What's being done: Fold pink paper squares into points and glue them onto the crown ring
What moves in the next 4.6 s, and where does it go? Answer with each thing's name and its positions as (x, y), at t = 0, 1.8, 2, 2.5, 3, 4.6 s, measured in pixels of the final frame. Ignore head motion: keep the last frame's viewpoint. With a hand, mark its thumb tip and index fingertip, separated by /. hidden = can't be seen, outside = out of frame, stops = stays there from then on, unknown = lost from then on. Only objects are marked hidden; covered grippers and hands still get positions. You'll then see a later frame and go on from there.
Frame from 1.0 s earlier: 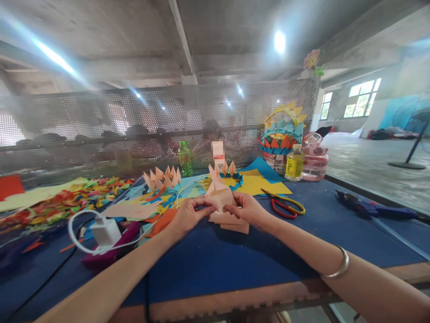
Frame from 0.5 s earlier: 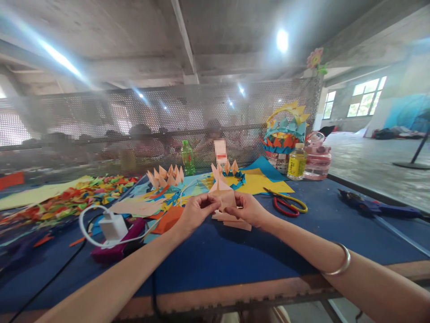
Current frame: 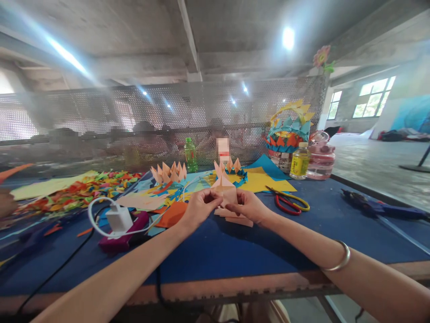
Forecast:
left hand: (242, 198)/(235, 200) (242, 195)/(237, 202) (242, 195)/(236, 203) (237, 190)/(235, 200) (244, 198)/(239, 204) (243, 201)/(237, 203)

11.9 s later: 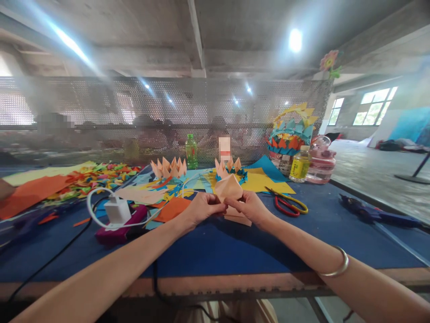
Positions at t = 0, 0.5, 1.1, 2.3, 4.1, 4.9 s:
partly folded pink paper square: (228, 189) (229, 189) (231, 188) (224, 203) (220, 217) (231, 206)
right hand: (240, 199)/(243, 204) (239, 199)/(245, 206) (242, 196)/(246, 204) (242, 205)/(235, 196) (238, 219)/(237, 222) (243, 203)/(244, 208)

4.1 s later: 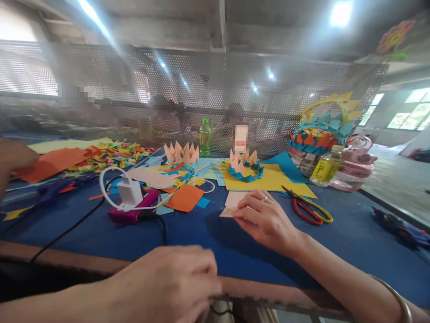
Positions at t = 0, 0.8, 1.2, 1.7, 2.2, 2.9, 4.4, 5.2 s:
partly folded pink paper square: (233, 211) (245, 200) (246, 197) (245, 195) (231, 221) (233, 225) (235, 224) (237, 223)
left hand: (220, 280)/(231, 290) (231, 243)/(261, 230) (251, 247)/(278, 239) (246, 243)/(250, 251) (232, 243)/(244, 225) (239, 239)/(239, 245) (236, 232)/(243, 236) (237, 231)/(238, 240)
right hand: (253, 216)/(251, 218) (259, 199)/(259, 204) (259, 196)/(261, 202) (259, 195)/(260, 201) (250, 227)/(251, 234) (252, 236)/(255, 241) (257, 234)/(260, 236) (266, 227)/(261, 226)

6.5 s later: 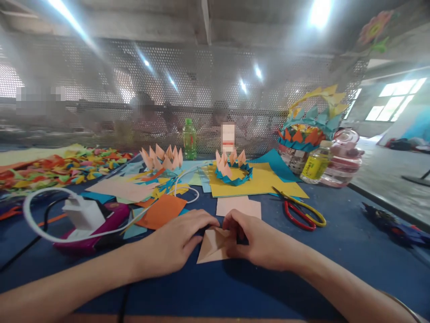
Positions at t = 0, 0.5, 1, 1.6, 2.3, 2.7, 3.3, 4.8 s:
partly folded pink paper square: (218, 244) (219, 243) (219, 244) (227, 241) (230, 260) (230, 259) (227, 242) (211, 246)
left hand: (211, 235)/(234, 231) (221, 237)/(236, 226) (229, 234)/(227, 224) (227, 236)/(230, 236) (229, 233)/(229, 237) (215, 247)/(228, 248) (225, 246)/(226, 235) (220, 252)/(231, 257)
right hand: (250, 251)/(243, 236) (249, 253)/(245, 234) (247, 254)/(239, 228) (240, 240)/(245, 238) (244, 241)/(240, 244) (246, 239)/(239, 240) (251, 229)/(230, 218) (239, 254)/(241, 261)

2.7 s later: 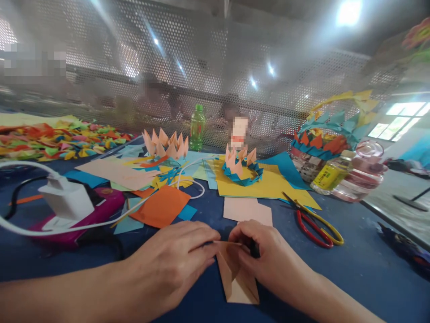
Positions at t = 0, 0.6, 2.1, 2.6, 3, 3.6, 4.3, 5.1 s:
partly folded pink paper square: (237, 271) (237, 251) (217, 252) stops
left hand: (223, 257)/(236, 257) (234, 255)/(236, 242) (231, 266)/(242, 272) (232, 264)/(232, 279) (227, 252)/(224, 268) (224, 251)/(218, 264) (212, 264)/(243, 267) (217, 258)/(232, 266)
right hand: (254, 247)/(247, 247) (267, 239)/(241, 222) (247, 265)/(248, 273) (245, 269)/(248, 269) (253, 258)/(251, 267) (246, 257)/(255, 262) (253, 260)/(250, 254) (251, 259)/(229, 269)

